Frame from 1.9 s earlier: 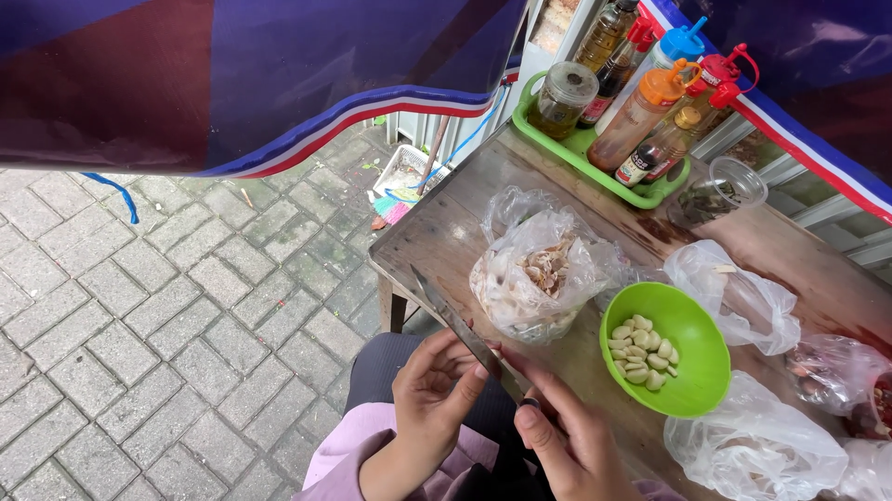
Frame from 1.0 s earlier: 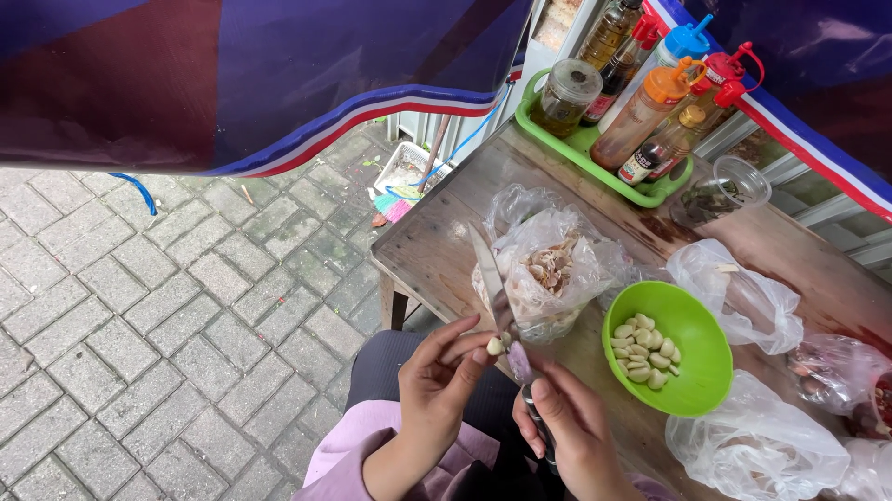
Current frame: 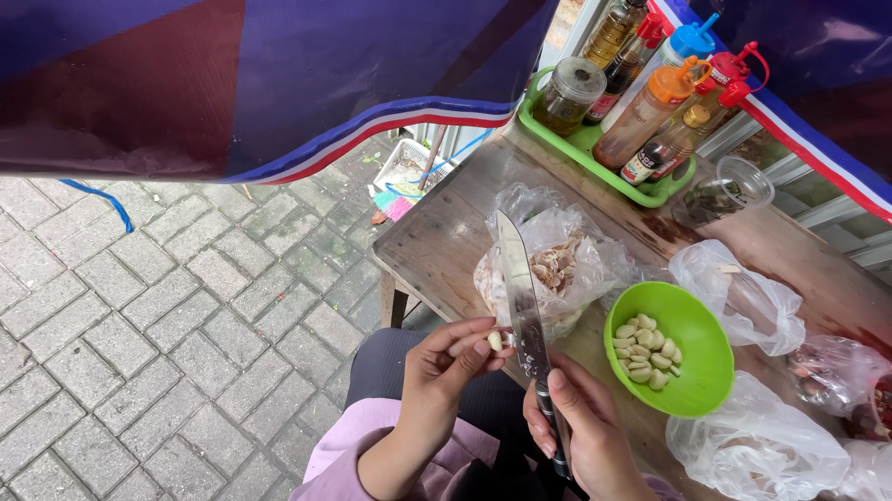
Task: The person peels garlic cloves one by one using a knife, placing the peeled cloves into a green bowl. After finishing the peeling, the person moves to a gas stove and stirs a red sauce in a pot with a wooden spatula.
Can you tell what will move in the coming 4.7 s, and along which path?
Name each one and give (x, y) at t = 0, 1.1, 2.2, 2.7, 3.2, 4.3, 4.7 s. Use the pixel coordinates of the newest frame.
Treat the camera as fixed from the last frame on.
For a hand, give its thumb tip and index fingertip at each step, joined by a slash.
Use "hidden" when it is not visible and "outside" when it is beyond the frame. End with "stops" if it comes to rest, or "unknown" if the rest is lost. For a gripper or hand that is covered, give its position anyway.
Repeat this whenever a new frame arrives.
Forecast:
kitchen knife with dark handle: (531, 341) (594, 288) (598, 287) (578, 264) (570, 257) (576, 274) (587, 266)
small garlic clove: (495, 340) (477, 331) (490, 336) hidden hidden hidden hidden
left hand: (485, 347)/(491, 323) (477, 342)/(482, 321) (488, 347)/(494, 326) (526, 331)/(546, 284) (525, 319)/(551, 263) (548, 293)/(549, 268) (556, 294)/(559, 283)
right hand: (552, 372)/(514, 354) (603, 287)/(596, 282) (603, 293)/(581, 275) (597, 279)/(580, 249) (588, 263)/(573, 236) (604, 284)/(574, 256) (612, 276)/(590, 245)

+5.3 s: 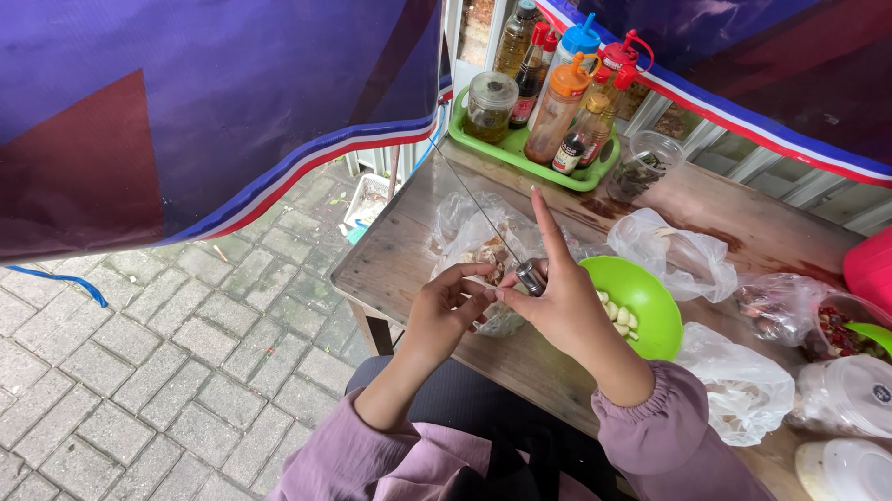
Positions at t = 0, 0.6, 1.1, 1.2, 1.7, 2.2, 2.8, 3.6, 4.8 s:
kitchen knife with dark handle: (511, 255) (500, 217) (507, 214) (509, 215) (635, 218) (754, 376) (776, 485) (746, 409) (756, 417)
crumpled white plastic bag: (736, 383) (736, 383) (736, 383) (736, 383) (736, 383) (736, 383) (798, 370) (770, 385) (739, 335)
left hand: (493, 294)/(491, 271) (470, 328)/(467, 303) (473, 334)/(470, 309) (473, 335)/(469, 308) (467, 355)/(467, 338) (590, 344)/(585, 341) (672, 456)/(708, 433) (681, 381)/(688, 358) outside
right hand: (502, 292)/(538, 182) (506, 254)/(508, 152) (508, 249)/(516, 150) (507, 244)/(523, 146) (616, 249)/(676, 179) (736, 397)/(804, 364) (759, 471)/(825, 449) (739, 463)/(792, 424) (770, 473)/(726, 420)

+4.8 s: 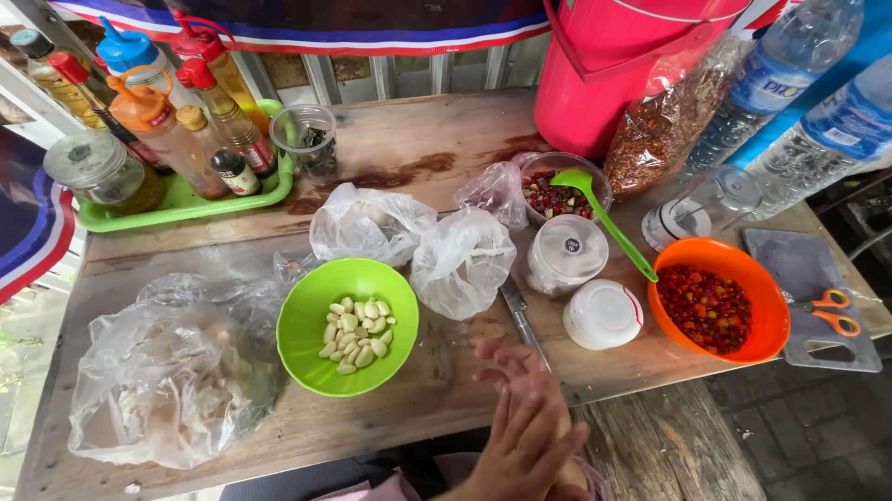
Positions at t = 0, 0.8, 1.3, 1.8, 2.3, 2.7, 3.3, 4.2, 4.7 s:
left hand: outside/(579, 427) (316, 477)/(308, 379) outside/(507, 496) outside/(280, 445) outside/(231, 500) outside (425, 496)/(452, 484) unknown
right hand: (534, 373)/(493, 343) (394, 477)/(394, 425) (467, 425)/(439, 349) outside/(368, 491) (632, 352)/(627, 338) (625, 346)/(628, 344) (624, 340)/(630, 341) (615, 344)/(632, 353) (614, 448)/(615, 443)

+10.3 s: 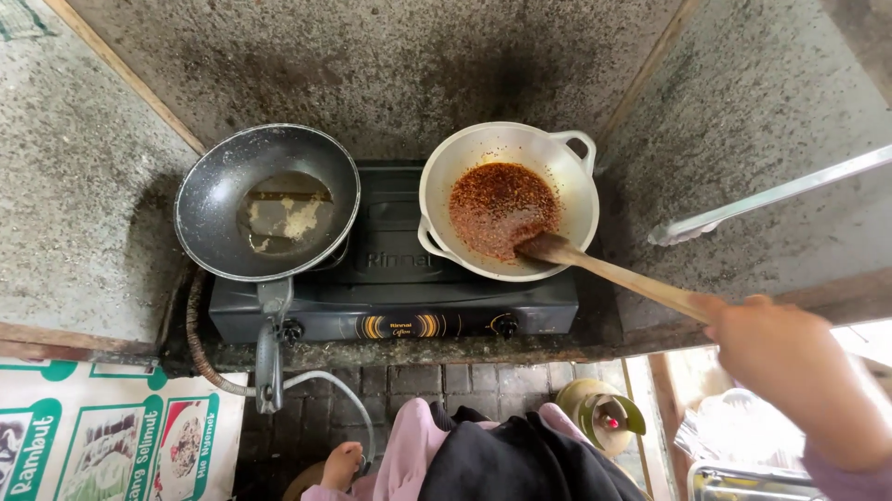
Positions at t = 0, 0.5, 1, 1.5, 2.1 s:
wooden spatula: (634, 283) (600, 270) (611, 244) (612, 302) (550, 262)
left hand: (360, 443)/(367, 447) (350, 467)/(355, 471) (348, 470)/(353, 471) (354, 468)/(359, 469) (347, 476)/(351, 477)
right hand: (744, 344)/(699, 305) (644, 317)/(631, 281) (686, 306)/(670, 283) (715, 368)/(670, 321) (583, 326)/(583, 300)

